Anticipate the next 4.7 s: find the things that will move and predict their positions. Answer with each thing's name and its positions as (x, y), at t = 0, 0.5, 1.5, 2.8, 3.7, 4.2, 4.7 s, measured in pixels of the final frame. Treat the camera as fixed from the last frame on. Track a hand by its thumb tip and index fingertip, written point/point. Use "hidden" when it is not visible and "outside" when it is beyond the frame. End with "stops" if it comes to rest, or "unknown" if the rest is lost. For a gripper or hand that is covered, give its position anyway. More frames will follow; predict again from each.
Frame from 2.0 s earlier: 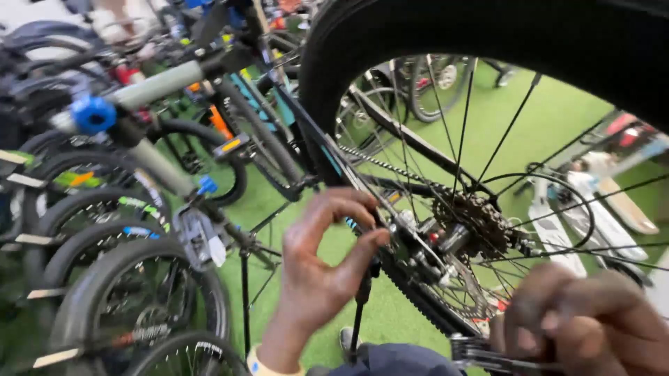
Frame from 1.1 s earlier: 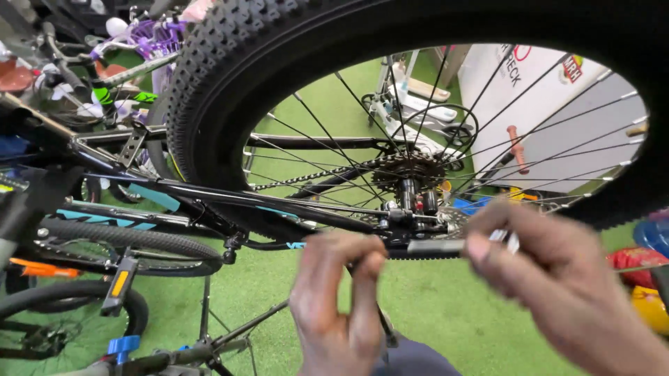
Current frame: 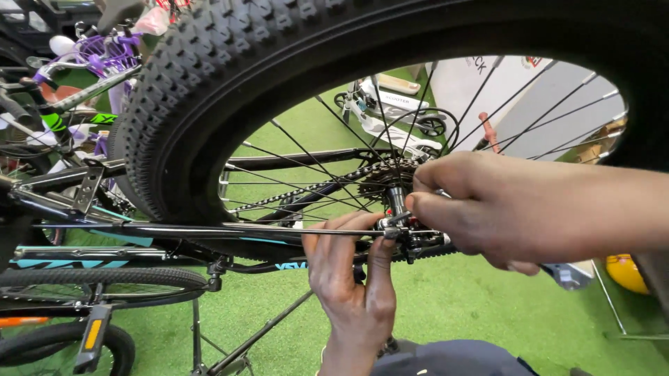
folding hex key multi-tool: (441, 198) (437, 194) (442, 211) (469, 181) (655, 213) (630, 207) (645, 205)
bicycle rear wheel with knobby black tire: (395, 196) (395, 196) (395, 196) (395, 196) (388, 199) (380, 203) (403, 198)
left hand: (385, 235)/(381, 220) (384, 231)/(383, 217) (390, 231)/(390, 219) (400, 236)/(396, 224) (389, 244)/(372, 228) (388, 243)/(375, 234) (397, 245)/(381, 235)
right hand: (407, 204)/(459, 227) (404, 200)/(439, 235) (453, 217)/(461, 217) (437, 200)/(455, 210) (640, 182)/(632, 195) (642, 177)/(637, 170) (650, 240)/(631, 220)

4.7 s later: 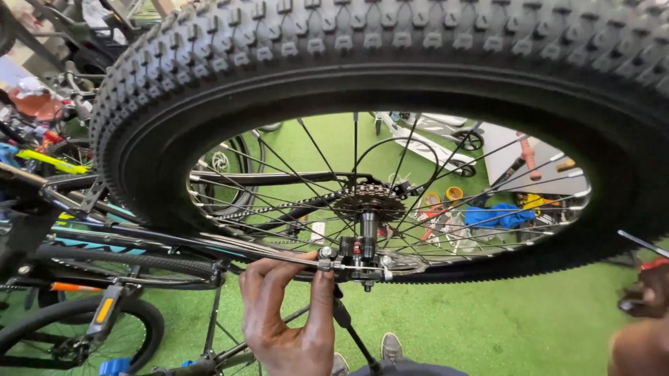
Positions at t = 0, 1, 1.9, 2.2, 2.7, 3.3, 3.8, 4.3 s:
folding hex key multi-tool: (646, 256) (400, 245) (396, 265) (449, 258) (434, 278) (433, 244) (433, 237) (420, 252)
left hand: (326, 271)/(312, 259) (316, 270)/(306, 260) (313, 271)/(300, 280) (314, 266)/(304, 272) (317, 269)/(306, 288) (316, 269)/(305, 275) stops
right hand: (647, 298)/(629, 271) (386, 247)/(417, 268) (407, 280)/(433, 267) (425, 268)/(416, 263) (425, 300)/(433, 280) (403, 247)/(441, 269) (405, 243)/(445, 271) (405, 237)/(423, 270)

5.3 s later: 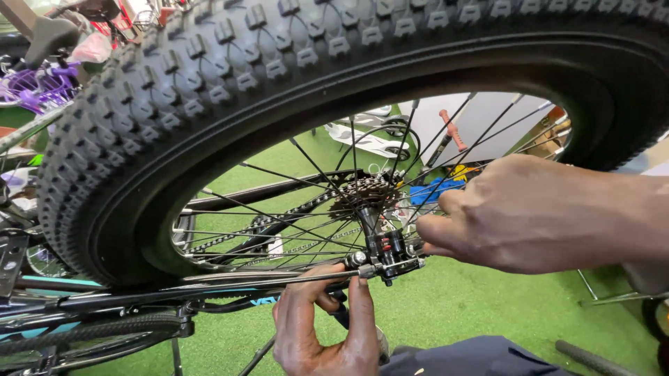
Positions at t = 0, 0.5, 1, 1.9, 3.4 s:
left hand: (355, 277)/(342, 272) (355, 275)/(342, 279) (361, 278)/(347, 276) (362, 277)/(347, 271) (433, 275)/(402, 232)
right hand: (430, 256)/(463, 235) (457, 248)/(478, 231) (453, 244)/(487, 234) (472, 226)/(488, 212) (465, 244)/(495, 221)

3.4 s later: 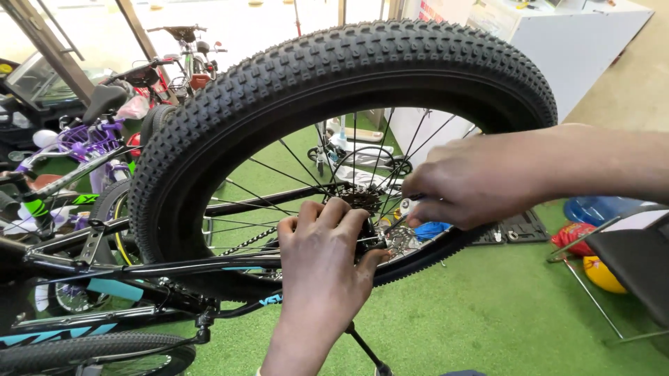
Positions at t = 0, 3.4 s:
left hand: (390, 252)/(364, 219) (396, 215)/(362, 226)

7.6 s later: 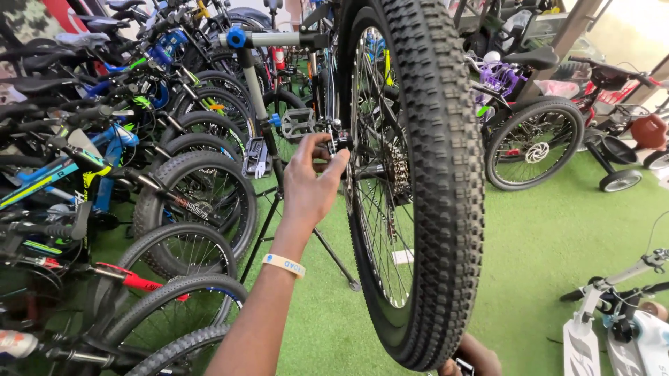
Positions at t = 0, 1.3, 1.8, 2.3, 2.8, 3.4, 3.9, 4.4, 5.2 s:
folding hex key multi-tool: (462, 367) hidden hidden hidden (480, 351) outside outside outside hidden
left hand: (347, 153)/(333, 141) (335, 186)/(332, 168) (342, 209)/(341, 200) (376, 279)/(369, 261) (384, 290)/(379, 275) (372, 296)/(367, 283) (385, 298)/(395, 301) (384, 295)/(393, 297) (317, 222)/(317, 215)

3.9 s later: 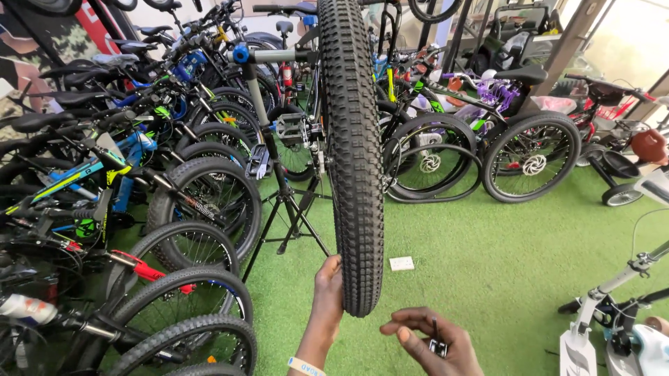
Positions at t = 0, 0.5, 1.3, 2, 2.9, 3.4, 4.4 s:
folding hex key multi-tool: (438, 348) (403, 312) hidden hidden (321, 233) (321, 253) (322, 231)
left hand: (350, 259)/(360, 265) (349, 258)/(359, 262) (295, 195)/(297, 191) (283, 149)/(290, 144) (306, 133)/(309, 134) (296, 137)/(306, 136) (303, 139)/(307, 134)
right hand: (399, 330)/(393, 320) (372, 317)/(372, 275) (420, 310)/(420, 314) unknown

